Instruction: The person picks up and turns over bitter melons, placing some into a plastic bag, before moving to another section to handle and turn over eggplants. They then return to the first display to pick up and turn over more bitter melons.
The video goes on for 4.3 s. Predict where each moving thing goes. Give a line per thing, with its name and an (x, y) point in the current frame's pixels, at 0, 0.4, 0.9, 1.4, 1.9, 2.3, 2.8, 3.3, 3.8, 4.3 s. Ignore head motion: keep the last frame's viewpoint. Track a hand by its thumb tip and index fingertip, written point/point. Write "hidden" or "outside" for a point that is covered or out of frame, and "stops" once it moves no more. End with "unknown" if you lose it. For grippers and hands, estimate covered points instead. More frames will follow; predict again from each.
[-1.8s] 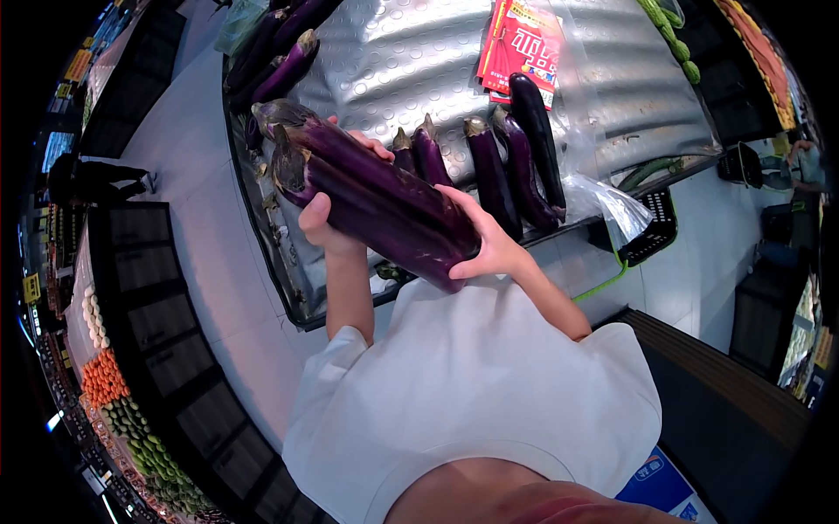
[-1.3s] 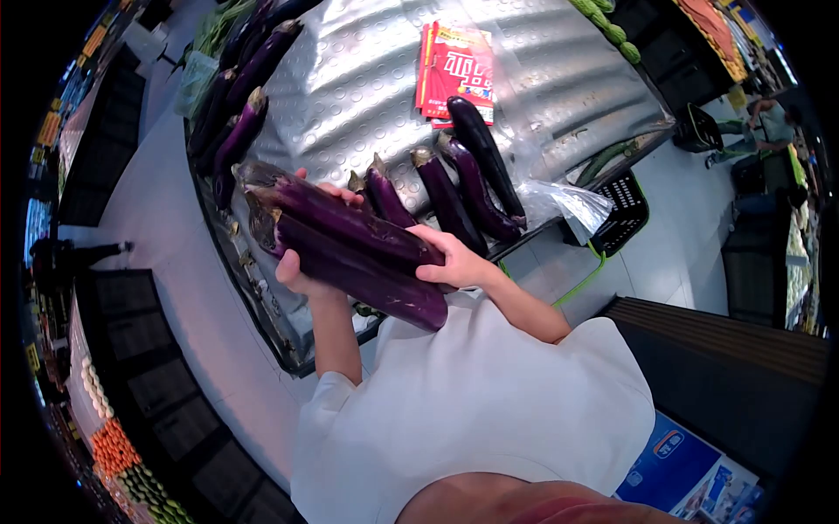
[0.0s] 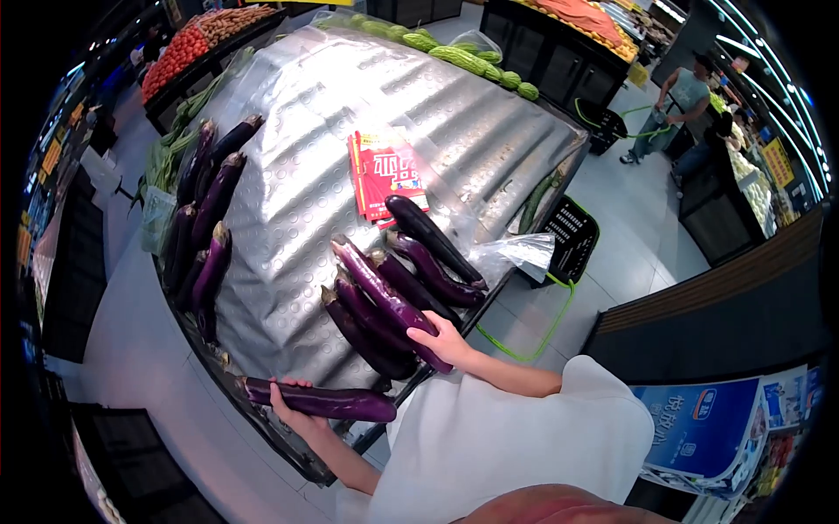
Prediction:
purple eggplant: (328, 402) (315, 408) (321, 386) (339, 354) stops
long purple eggplant: (389, 301) (393, 296) (394, 294) (394, 293) (373, 279) (314, 363) (294, 378) (320, 360) stops
left hand: (270, 385)/(276, 378) (266, 393)/(279, 392) (298, 361)/(292, 365) (327, 334)/(300, 338) (305, 355)/(295, 347) (315, 371)/(307, 361) (310, 380)/(281, 382) (308, 374)/(301, 373) (219, 336)/(222, 327) (215, 286)/(192, 268)
right hand: (409, 331)/(409, 320) (404, 324)/(408, 326) (402, 324)/(406, 327) (403, 323)/(404, 325) (386, 325)/(379, 322) (354, 395)/(334, 371) (397, 341)/(397, 346) (396, 343)/(397, 346) (399, 341)/(401, 343) (400, 337)/(403, 341)

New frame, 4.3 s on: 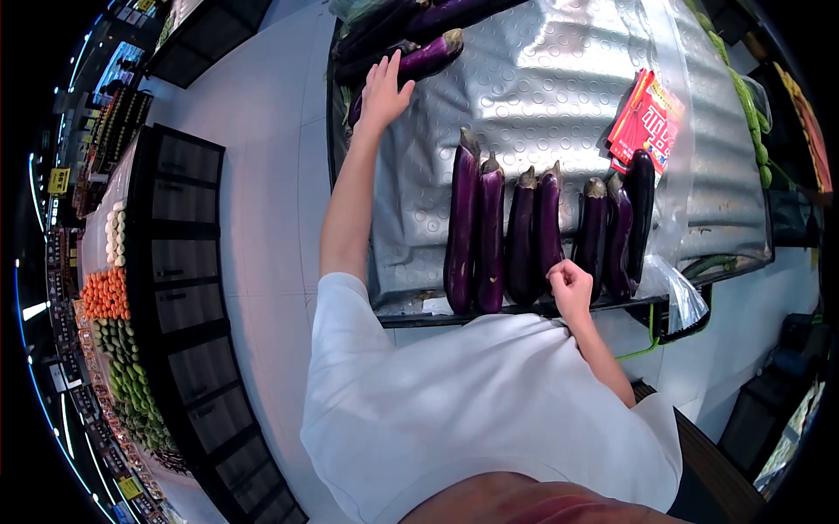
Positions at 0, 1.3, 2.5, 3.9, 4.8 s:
curved purple eggplant: (406, 67) (383, 185) (394, 248) (425, 241) (425, 241)
left hand: (408, 81)/(395, 50) (381, 105)/(365, 92) (409, 191)/(383, 182) (464, 333)/(459, 348) (468, 440)/(476, 431)
right hand: (553, 271)/(552, 275) (550, 272)/(550, 275) (549, 272)/(549, 275) (612, 333)/(602, 342) (564, 354)/(567, 344)

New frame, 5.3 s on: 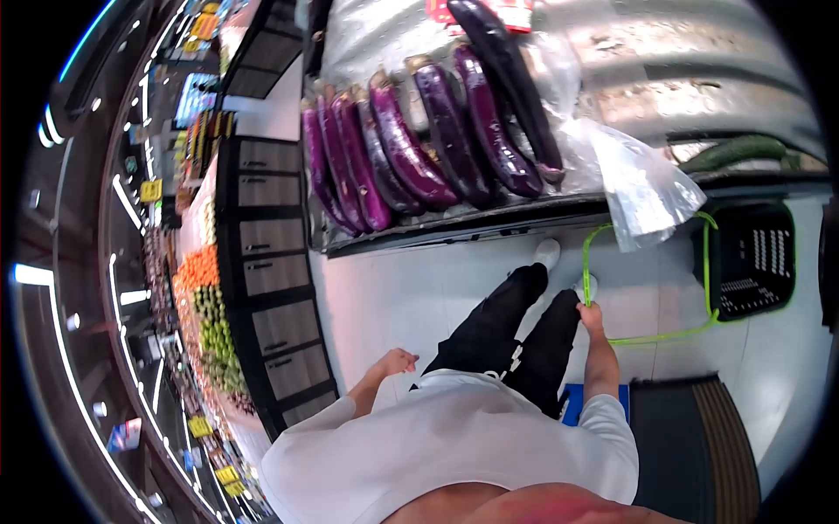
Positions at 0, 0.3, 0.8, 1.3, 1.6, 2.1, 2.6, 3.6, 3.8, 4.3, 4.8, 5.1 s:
black shopping basket with green handle: (750, 262) (754, 267) (759, 315) (798, 339) hidden hidden hidden hidden hidden hidden hidden hidden
left hand: (415, 358)/(416, 366) (435, 304)/(432, 318) (592, 313)/(601, 312) (677, 359)/(665, 335) (732, 357)/(720, 336) (802, 320)/(790, 305) unknown
right hand: (578, 304)/(581, 307) (595, 336)/(602, 342) (586, 358)/(594, 358) (652, 393)/(659, 390) (704, 393)/(704, 389) (783, 361)/(785, 363) unknown

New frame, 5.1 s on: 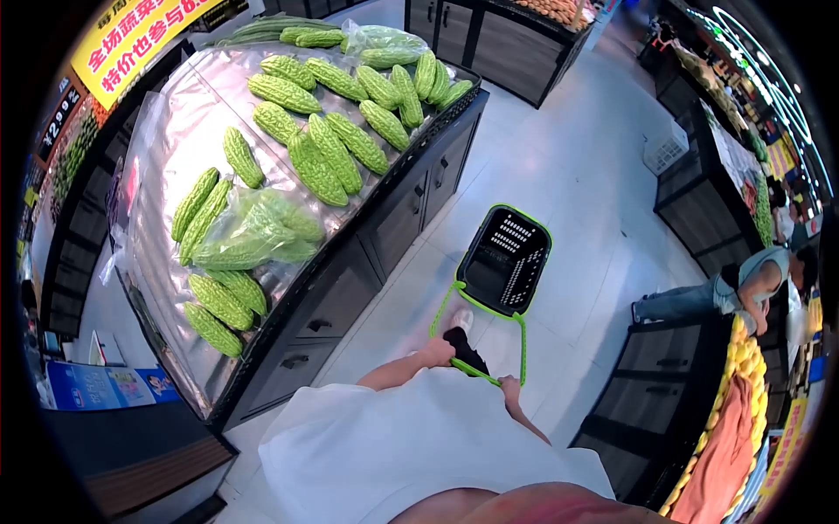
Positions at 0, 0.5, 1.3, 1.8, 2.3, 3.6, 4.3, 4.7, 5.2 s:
black shopping basket with green handle: (503, 259) (512, 181) (507, 112) (517, 97) (516, 103) (483, 91) stops
plump green bitter melon: (277, 123) (277, 123) (277, 123) (277, 123) (277, 123) (277, 123) (274, 117) (275, 73) (291, 134)
left hand: (448, 365)/(445, 358) (464, 275)/(461, 270) (480, 185)/(476, 183) (495, 157)/(493, 152) (486, 216)/(483, 221) (332, 156)/(346, 160) (304, 127)/(310, 140) (289, 92)/(259, 100) (291, 130)/(279, 136)
right hand: (491, 384)/(495, 385) (504, 299)/(508, 301) (517, 202)/(522, 203) (522, 176)/(525, 179) (513, 199)/(514, 197) (323, 105)/(318, 110) (278, 126)/(279, 97) (287, 81)/(285, 56) (346, 124)/(334, 124)

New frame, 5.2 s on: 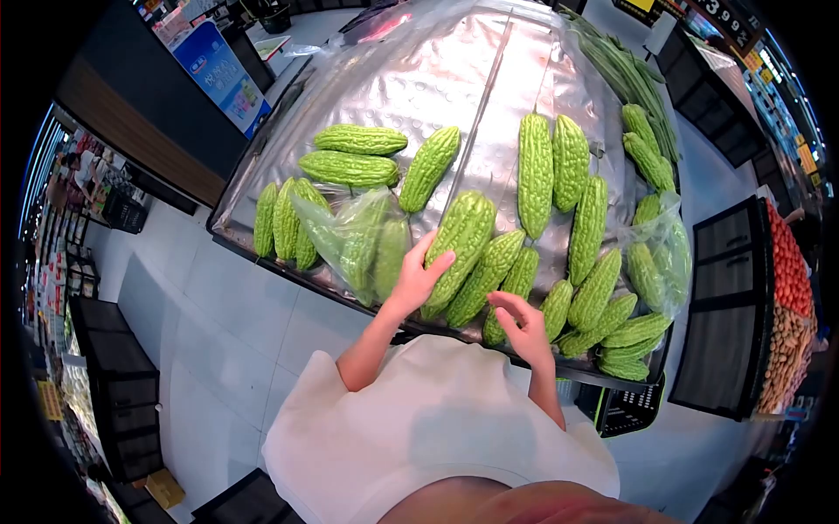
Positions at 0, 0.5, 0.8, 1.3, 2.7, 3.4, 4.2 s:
plump green bitter melon: (459, 242) (431, 88) (435, 103) (427, 116) stops
long pale green bitter melon: (535, 174) (535, 174) (535, 174) (535, 168) (483, 181) (506, 166) (490, 166)
short green bitter melon: (569, 162) (569, 162) (569, 162) (569, 162) (528, 185) (545, 197) (531, 206)
left hand: (451, 252)/(449, 229) (425, 100)/(413, 66) (426, 118)/(424, 90) (438, 267)/(447, 261) (492, 199)/(456, 148) (512, 192)/(494, 146) (495, 203)/(470, 167)
right hand: (497, 312)/(499, 289) (517, 307)/(516, 297) (520, 309)/(518, 300) (505, 210)/(534, 187) (517, 208)/(556, 192) (530, 216)/(557, 206) (584, 219)/(615, 206)

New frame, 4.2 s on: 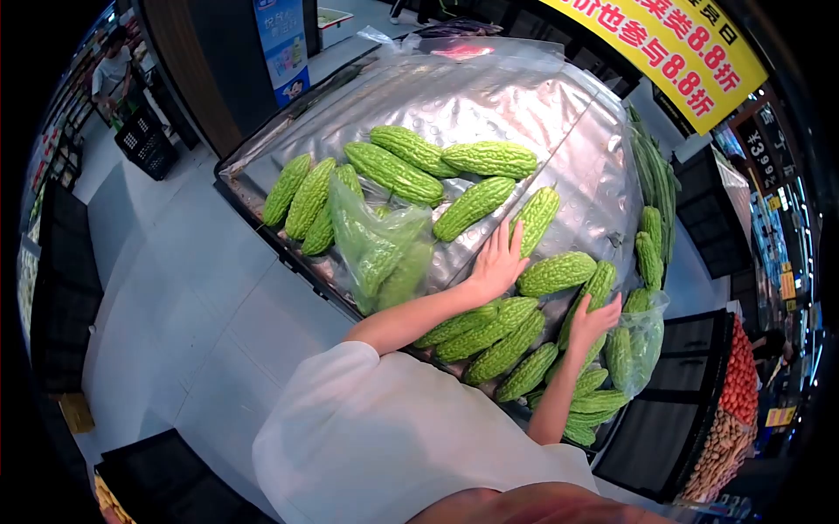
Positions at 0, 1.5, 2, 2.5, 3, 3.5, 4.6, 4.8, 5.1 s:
short green bitter melon: (557, 274) (565, 250) (559, 244) stops
long green bitter melon: (589, 301) (586, 266) (589, 282) (573, 267) stops
green bitter melon: (578, 356) (578, 356) (578, 356) (578, 356) (578, 356) (590, 338) (593, 294) stops
left hand: (525, 259)/(518, 221) (538, 268)/(571, 260) (542, 282)/(561, 259) (540, 285)/(554, 264) (538, 284)/(562, 266) stops
right hand: (591, 297)/(621, 293) (591, 260)/(613, 271) (590, 271)/(619, 279) (567, 285)/(583, 272) (602, 354)/(613, 353) (574, 341)/(604, 346) (565, 391)/(588, 396) (561, 384)/(585, 395) (555, 382)/(582, 390)

